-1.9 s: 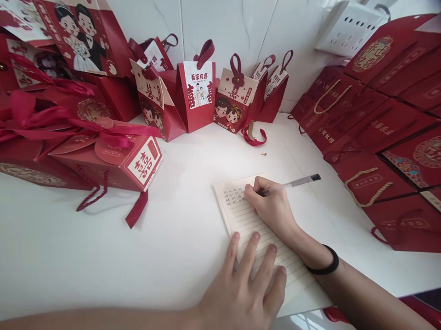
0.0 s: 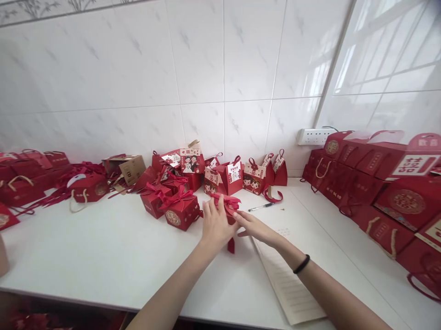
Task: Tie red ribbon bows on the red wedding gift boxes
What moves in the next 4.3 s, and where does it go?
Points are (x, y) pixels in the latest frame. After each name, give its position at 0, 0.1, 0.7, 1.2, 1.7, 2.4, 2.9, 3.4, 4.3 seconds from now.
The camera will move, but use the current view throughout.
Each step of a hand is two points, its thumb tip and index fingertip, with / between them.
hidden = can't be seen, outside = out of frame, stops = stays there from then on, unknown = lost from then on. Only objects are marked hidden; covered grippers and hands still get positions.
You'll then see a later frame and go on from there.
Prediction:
red hexagonal gift box with ribbon bow: (227, 209) (233, 206) (238, 208) (237, 210) (239, 211) (241, 212) stops
left hand: (236, 215)/(220, 196) (242, 213)/(228, 195) (233, 212)/(225, 198) (226, 204)/(224, 213) (230, 207)/(225, 213) (229, 209)/(224, 209) (231, 214)/(229, 207) (232, 209)/(230, 215) (230, 213)/(231, 210)
right hand: (233, 213)/(227, 215) (241, 205)/(233, 208) (250, 208)/(252, 213) (253, 208)/(248, 217) (255, 207)/(254, 219) (255, 206)/(251, 206) (257, 205)/(251, 202) (252, 209)/(259, 214) (254, 213)/(255, 211)

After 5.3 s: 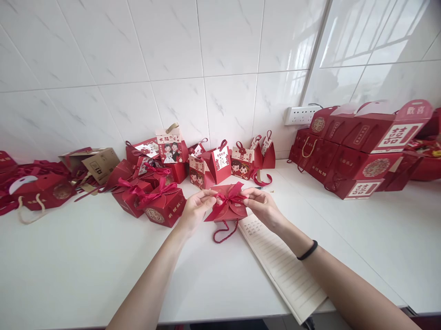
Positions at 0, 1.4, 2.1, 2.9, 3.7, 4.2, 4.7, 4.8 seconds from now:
left hand: (217, 199)/(216, 196) (220, 201)/(218, 200) (217, 205)/(217, 213) (217, 202)/(218, 201) (214, 195)/(212, 202) (215, 200)/(215, 191) (214, 194)/(212, 196) (215, 199)/(213, 194)
right hand: (243, 201)/(242, 196) (245, 193)/(242, 196) (244, 197)/(243, 198) (243, 198)/(245, 201) (244, 198)/(246, 202) (245, 192)/(240, 198) stops

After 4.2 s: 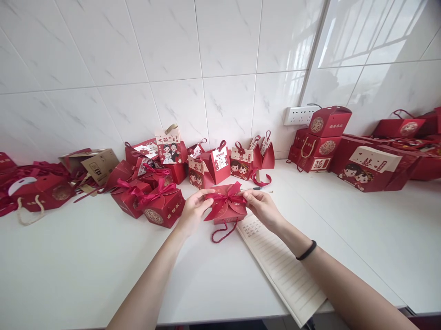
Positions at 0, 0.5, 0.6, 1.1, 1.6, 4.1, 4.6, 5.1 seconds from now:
clear pen with black grip: (259, 190) (259, 190) (259, 190) (259, 190) (256, 193) (303, 206) (302, 204) (283, 204)
red hexagonal gift box with ribbon bow: (227, 204) (227, 205) (228, 205) (225, 204) (227, 205) outside outside hidden
left hand: (214, 200)/(214, 191) (213, 195)/(211, 197) (214, 200)/(212, 195) (208, 192)/(208, 194) (229, 219)/(210, 185) outside outside unknown
right hand: (244, 193)/(239, 198) (241, 193)/(242, 198) (242, 192)/(242, 197) (242, 193)/(245, 196) (252, 196)/(252, 194) (290, 186)/(282, 192) (264, 195)/(271, 198) (254, 203)/(258, 203)

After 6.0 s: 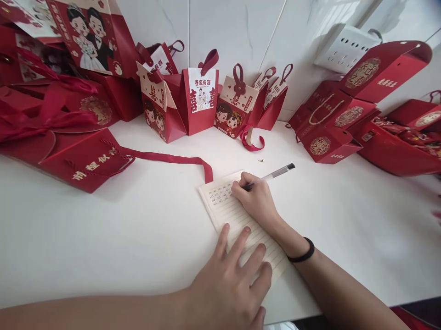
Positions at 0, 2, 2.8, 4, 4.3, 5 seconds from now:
clear pen with black grip: (270, 177) (258, 196) (247, 193) hidden hidden hidden
red favor box with cartoon couple and beige flap: (161, 107) (161, 107) (148, 112) hidden hidden hidden
left hand: (266, 303)/(268, 266) (239, 243)/(229, 245) (147, 55)/(138, 60) unknown
right hand: (236, 185)/(249, 192) (246, 172)/(241, 170) (250, 180)/(237, 174) unknown

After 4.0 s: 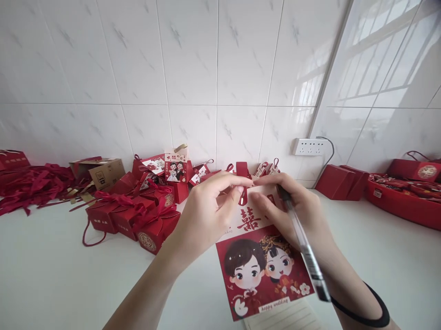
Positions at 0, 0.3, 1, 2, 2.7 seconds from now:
clear pen with black grip: (303, 242) (299, 244) (292, 250) (299, 258) (305, 250)
red favor box with cartoon couple and beige flap: (260, 252) (257, 243) (260, 258) (258, 271) (260, 266)
left hand: (239, 189)/(253, 189) (241, 208)/(265, 180) (241, 211)/(261, 181) (242, 209)/(268, 186) (245, 212)/(271, 191)
right hand: (255, 193)/(255, 189) (275, 195)/(260, 190) (270, 203)/(252, 201) (260, 202)/(257, 197) (261, 207)/(263, 214)

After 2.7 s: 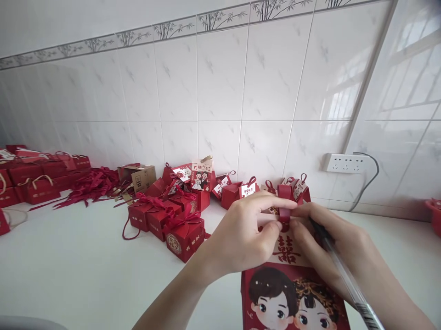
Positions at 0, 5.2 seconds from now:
red favor box with cartoon couple and beige flap: (291, 284) outside
left hand: (276, 224)/(304, 207) outside

